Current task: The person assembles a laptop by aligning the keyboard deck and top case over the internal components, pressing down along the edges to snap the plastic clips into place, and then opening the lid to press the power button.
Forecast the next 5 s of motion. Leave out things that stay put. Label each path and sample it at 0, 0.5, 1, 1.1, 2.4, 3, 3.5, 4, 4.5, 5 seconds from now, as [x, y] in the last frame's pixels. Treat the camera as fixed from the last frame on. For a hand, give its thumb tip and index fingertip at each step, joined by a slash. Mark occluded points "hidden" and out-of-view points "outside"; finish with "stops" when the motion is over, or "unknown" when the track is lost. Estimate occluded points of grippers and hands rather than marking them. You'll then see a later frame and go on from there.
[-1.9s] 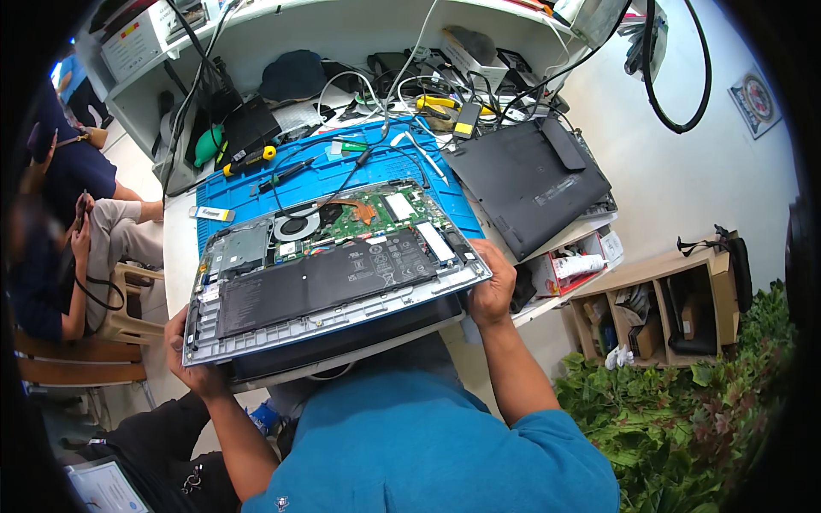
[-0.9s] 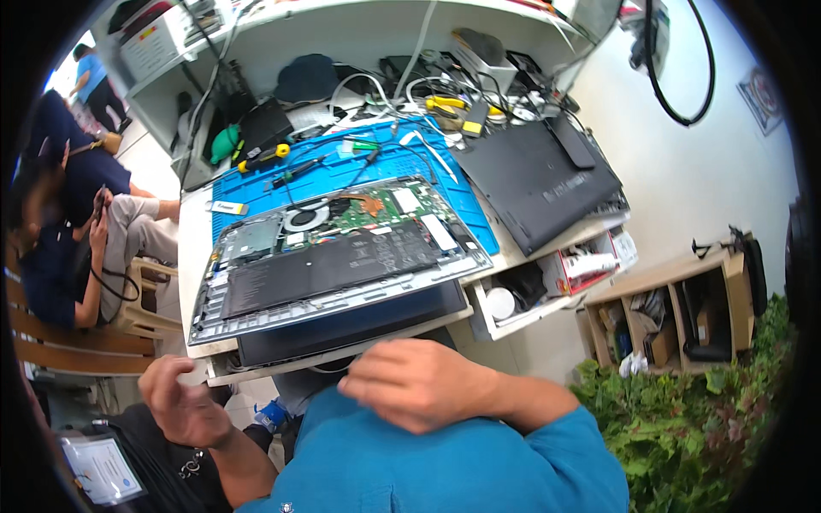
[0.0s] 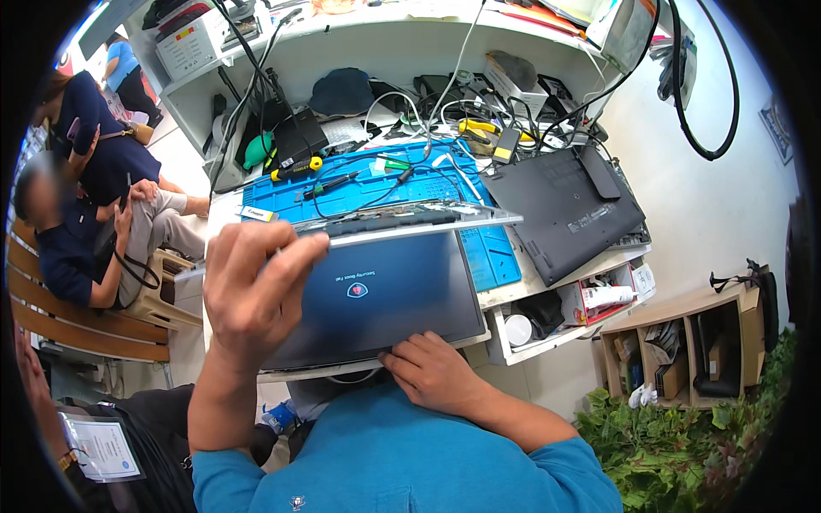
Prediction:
silver Acer laptop: [363, 263] [348, 232] [354, 236] [354, 237] [337, 236] [336, 237] [349, 235] stops
left hand: [308, 252]/[315, 240] [304, 128]/[303, 113] [292, 157]/[301, 128] [285, 165]/[291, 132] [293, 241]/[254, 204] [287, 230]/[253, 207] [257, 245]/[241, 209] [217, 241]/[213, 212] [216, 243]/[214, 220] [214, 243]/[211, 220]
right hand: [395, 371]/[385, 356] [393, 370]/[386, 358] [458, 208]/[474, 198] [447, 203]/[463, 192] [415, 176]/[452, 173] [414, 175]/[455, 171] [482, 191]/[492, 174] [497, 162]/[499, 150] [493, 174]/[497, 161] [494, 173]/[497, 159]

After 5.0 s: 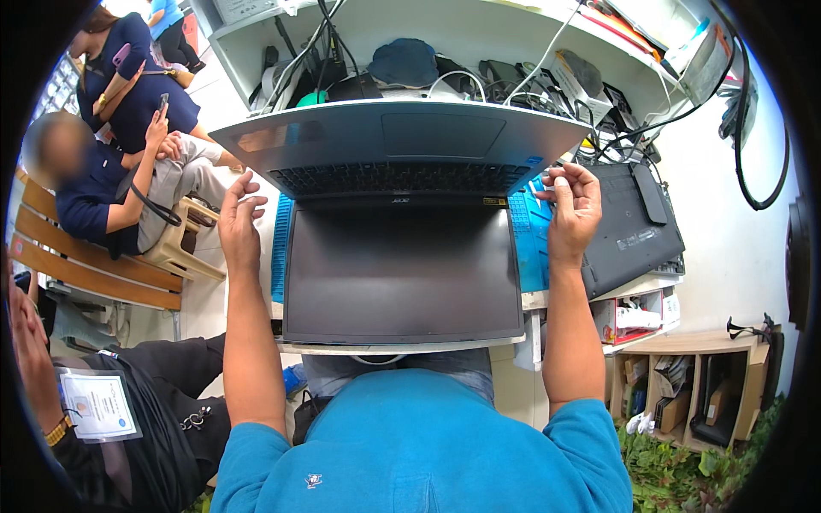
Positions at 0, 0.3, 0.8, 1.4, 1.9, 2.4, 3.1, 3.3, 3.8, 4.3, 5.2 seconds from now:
left hand: [252, 197]/[252, 172] [237, 184]/[254, 170] [226, 186]/[253, 174] [229, 184]/[254, 174] [231, 183]/[255, 175] [274, 197]/[277, 186] stops
right hand: [561, 177]/[565, 164] [564, 180]/[568, 168] [562, 182]/[567, 167] [563, 183]/[568, 167] [556, 180]/[561, 164] [528, 185]/[525, 182] [525, 185]/[523, 180] [526, 184]/[523, 179] [525, 184]/[521, 180] [527, 182]/[526, 177] [530, 183]/[528, 176]

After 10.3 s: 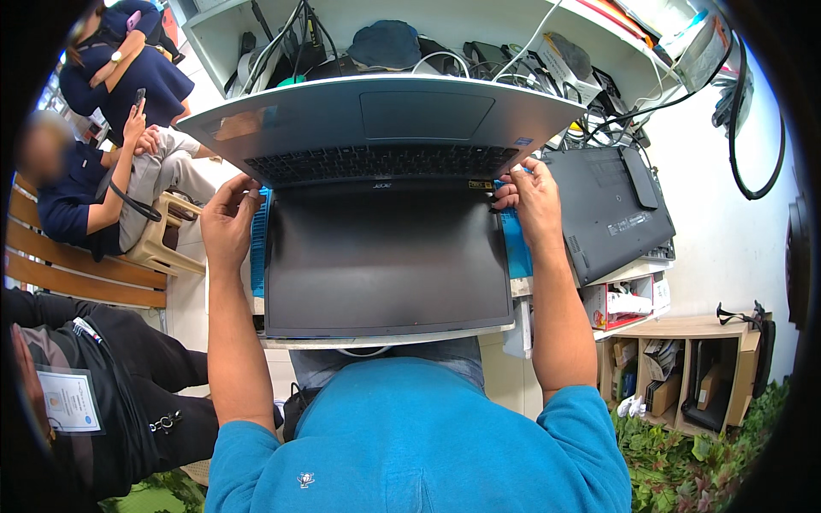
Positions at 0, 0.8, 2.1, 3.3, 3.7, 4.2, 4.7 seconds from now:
right hand: [514, 164]/[510, 158] [514, 162]/[507, 159] [528, 155]/[508, 164] stops

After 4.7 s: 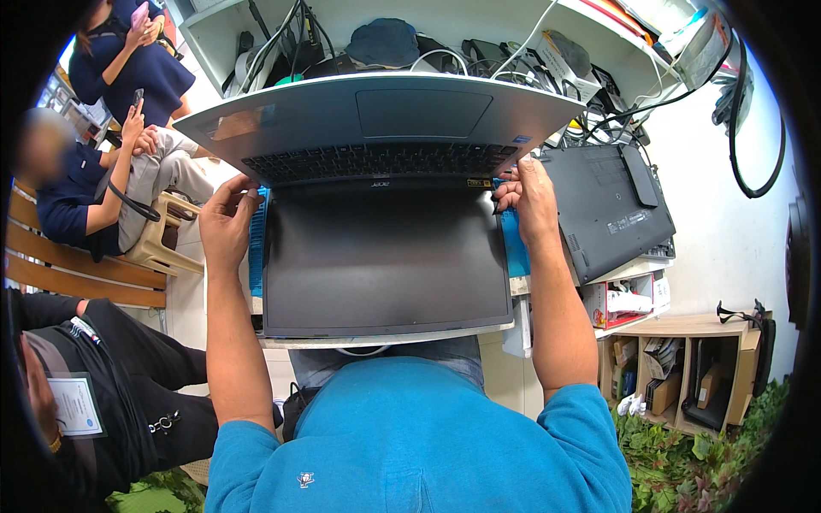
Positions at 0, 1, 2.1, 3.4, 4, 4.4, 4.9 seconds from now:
silver Acer laptop: [381, 198] [377, 197] [361, 197] [352, 225] [356, 246] [369, 243] [375, 249]
left hand: [252, 192]/[252, 176] [251, 195]/[249, 177] [273, 185]/[275, 169] [257, 223]/[255, 214] [257, 238]/[254, 216] [260, 238]/[258, 218] [264, 239]/[258, 218]
right hand: [526, 153]/[507, 162] [523, 153]/[506, 160] [606, 124]/[599, 100] [611, 135]/[598, 138] [634, 220]/[614, 202] [650, 213]/[613, 184] [649, 216]/[615, 190]

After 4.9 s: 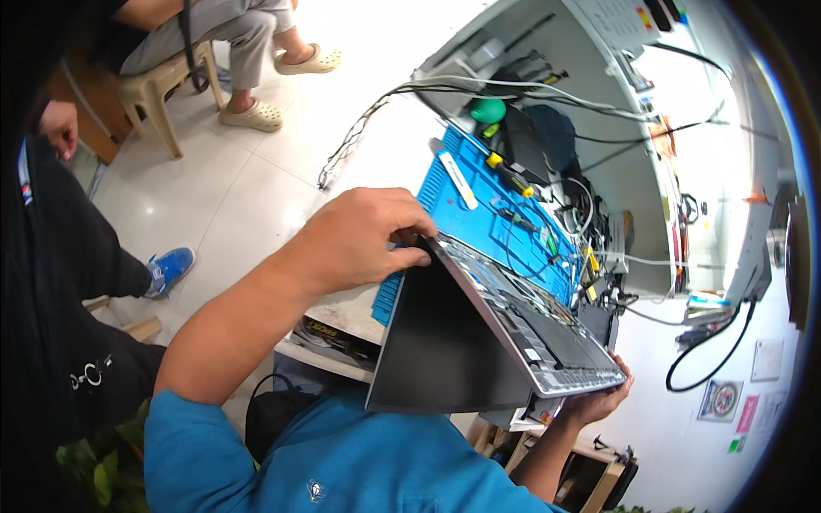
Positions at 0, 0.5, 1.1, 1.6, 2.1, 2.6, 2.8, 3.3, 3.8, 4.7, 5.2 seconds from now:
silver Acer laptop: [488, 321] [505, 343] [548, 363] [553, 332] [541, 303] [535, 300] [490, 267] [493, 272] stops
left hand: [417, 257]/[430, 233] [395, 248]/[405, 219] [521, 453]/[597, 359] [613, 294]/[622, 246] [609, 141]/[594, 117] [570, 92]/[581, 41] [392, 100]/[412, 55] [422, 226]/[427, 186] [418, 215]/[420, 188] [386, 210]/[405, 171] [377, 197]/[393, 168]
right hand: [629, 381]/[620, 358] [620, 379]/[613, 357] [531, 353]/[545, 335] [512, 362]/[541, 329] [518, 355]/[540, 324] [555, 298]/[570, 281] [549, 296]/[566, 278] [544, 295]/[566, 279] [543, 297]/[567, 279] [547, 301]/[569, 281] [554, 304]/[571, 283]

